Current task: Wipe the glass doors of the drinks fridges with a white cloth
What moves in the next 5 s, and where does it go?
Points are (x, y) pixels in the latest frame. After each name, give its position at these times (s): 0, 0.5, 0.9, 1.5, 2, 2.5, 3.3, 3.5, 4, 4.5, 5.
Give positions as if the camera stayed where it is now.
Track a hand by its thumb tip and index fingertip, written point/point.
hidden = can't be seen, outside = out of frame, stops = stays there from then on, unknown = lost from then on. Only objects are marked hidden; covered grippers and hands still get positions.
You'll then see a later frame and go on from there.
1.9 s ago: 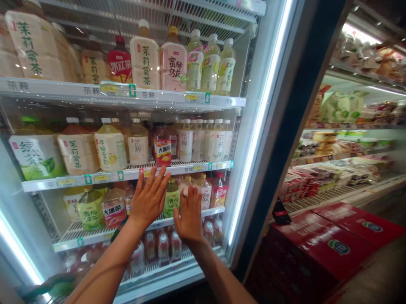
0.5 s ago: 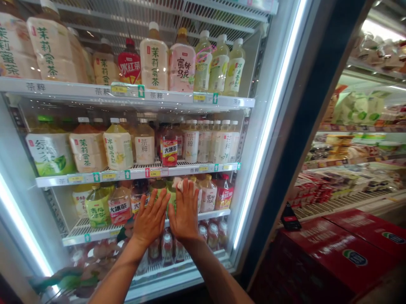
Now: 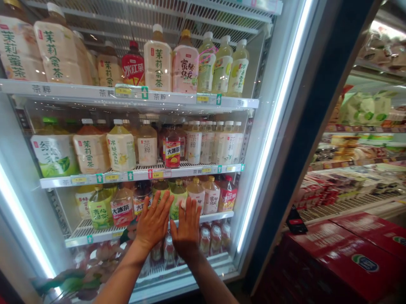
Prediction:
white cloth: (187, 206) (192, 227) (182, 228) (182, 236) (187, 224) (191, 209) (185, 213) (209, 173) (202, 177) (181, 200) (139, 213)
left hand: (169, 213)/(173, 198) (169, 213)/(173, 198) (169, 213)/(174, 198) (169, 213)/(173, 198) (169, 213)/(173, 198) (169, 213)/(173, 198) (168, 214)/(174, 199) (167, 213)/(174, 199) (166, 214)/(173, 198) (167, 216)/(173, 199) (112, 230)/(114, 215)
right hand: (173, 222)/(182, 206) (178, 239)/(187, 222) (169, 240)/(179, 221) (172, 243)/(179, 226) (174, 235)/(182, 218) (176, 225)/(186, 208) (176, 225)/(182, 209) (191, 190)/(203, 174) (187, 197)/(195, 180) (174, 217)/(174, 199) (138, 231)/(135, 218)

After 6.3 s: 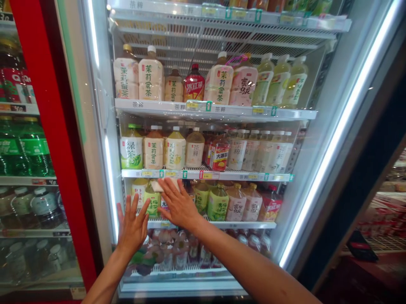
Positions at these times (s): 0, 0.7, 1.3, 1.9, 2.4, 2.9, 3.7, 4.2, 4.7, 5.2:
white cloth: (162, 185) (162, 235) (184, 214) (217, 206) (222, 222) (216, 223) (216, 209) (213, 238) (211, 229) (229, 215)
left hand: (145, 215)/(148, 201) (143, 217)/(148, 203) (156, 214)/(164, 200) (176, 210)/(188, 197) (192, 207)/(206, 194) (191, 208)/(198, 194) (196, 210)/(198, 195) (195, 210)/(197, 196) unknown
right hand: (158, 213)/(159, 195) (168, 248)/(156, 230) (190, 230)/(183, 212) (221, 221)/(215, 205) (228, 234)/(219, 219) (213, 233)/(209, 219) (205, 217)/(207, 204) (208, 245)/(211, 235) (205, 236)/(209, 223) (218, 223)/(225, 207)

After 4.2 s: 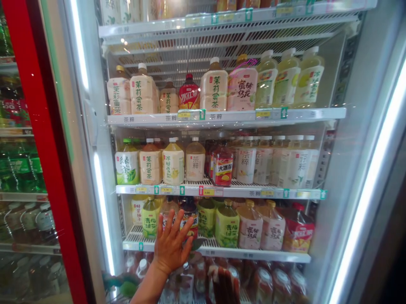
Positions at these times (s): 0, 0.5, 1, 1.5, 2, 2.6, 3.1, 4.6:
white cloth: (216, 274) (213, 261) (235, 245) (290, 232) (305, 227) (198, 258) (176, 259) (210, 278)
right hand: (211, 282)/(213, 269) (206, 270)/(209, 254) (222, 254)/(229, 234) (266, 244)/(289, 227) (274, 242)/(304, 228) (190, 274)/(193, 251) (167, 276)/(170, 255) (208, 294)/(202, 273)

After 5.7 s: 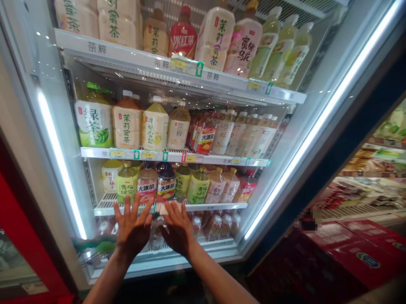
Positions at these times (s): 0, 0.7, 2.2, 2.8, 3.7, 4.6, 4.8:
white cloth: (166, 209) (149, 183) (178, 201) (192, 214) (204, 215) (163, 205) (153, 197)
left hand: (148, 215)/(153, 200) (121, 217)/(118, 200) (145, 210)/(144, 196) (159, 214)/(164, 200) (170, 211)/(180, 198) (133, 216)/(134, 202) (123, 215)/(121, 200)
right hand: (160, 224)/(160, 211) (139, 210)/(137, 196) (178, 207)/(182, 190) (182, 218)/(188, 203) (198, 214)/(214, 201) (151, 219)/(159, 200) (136, 216)/(144, 193)

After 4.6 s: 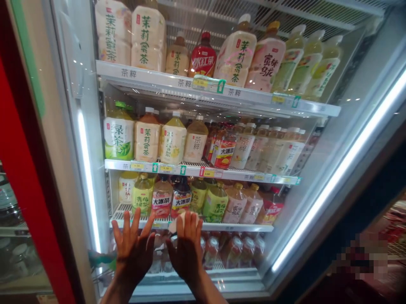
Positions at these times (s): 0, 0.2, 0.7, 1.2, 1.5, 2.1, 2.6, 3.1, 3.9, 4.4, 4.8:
white cloth: (181, 223) (171, 213) (155, 211) (190, 219) (207, 240) (227, 237) (209, 230) (179, 222) (135, 240) (189, 234) (230, 198)
left hand: (150, 232)/(154, 218) (140, 230)/(141, 215) (136, 231)/(134, 213) (162, 230)/(164, 212) (173, 222)/(179, 207) (187, 220)/(195, 206) (174, 221)/(179, 207) (154, 224)/(154, 208) (123, 234)/(119, 214) (150, 239)/(156, 221) (190, 222)/(209, 206)
right hand: (168, 237)/(177, 216) (153, 232)/(162, 208) (148, 228)/(151, 205) (184, 230)/(190, 212) (193, 249)/(196, 234) (216, 245)/(226, 228) (199, 235)/(212, 219) (164, 239)/(169, 218) (137, 254)/(127, 235) (188, 249)/(185, 231) (221, 218)/(230, 195)

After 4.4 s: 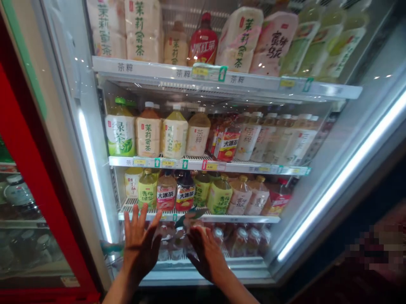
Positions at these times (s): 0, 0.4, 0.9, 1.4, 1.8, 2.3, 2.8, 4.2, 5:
white cloth: (193, 225) (232, 190) (272, 142) (226, 106) (158, 44) (119, 43) (214, 74) (269, 96) (258, 105)
left hand: (155, 229)/(159, 213) (193, 214)/(210, 198) (223, 174)/(255, 154) (170, 121)/(189, 78) (123, 122)/(114, 75) (106, 128)/(89, 73) (213, 117)/(249, 60) (267, 126)/(293, 85) (253, 134)/(282, 104)
right hand: (192, 239)/(189, 222) (224, 210)/(232, 188) (257, 171)/(274, 140) (220, 147)/(219, 100) (143, 108)/(136, 42) (118, 96)/(95, 36) (201, 128)/(188, 110) (269, 177)/(312, 138) (275, 170)/(312, 139)

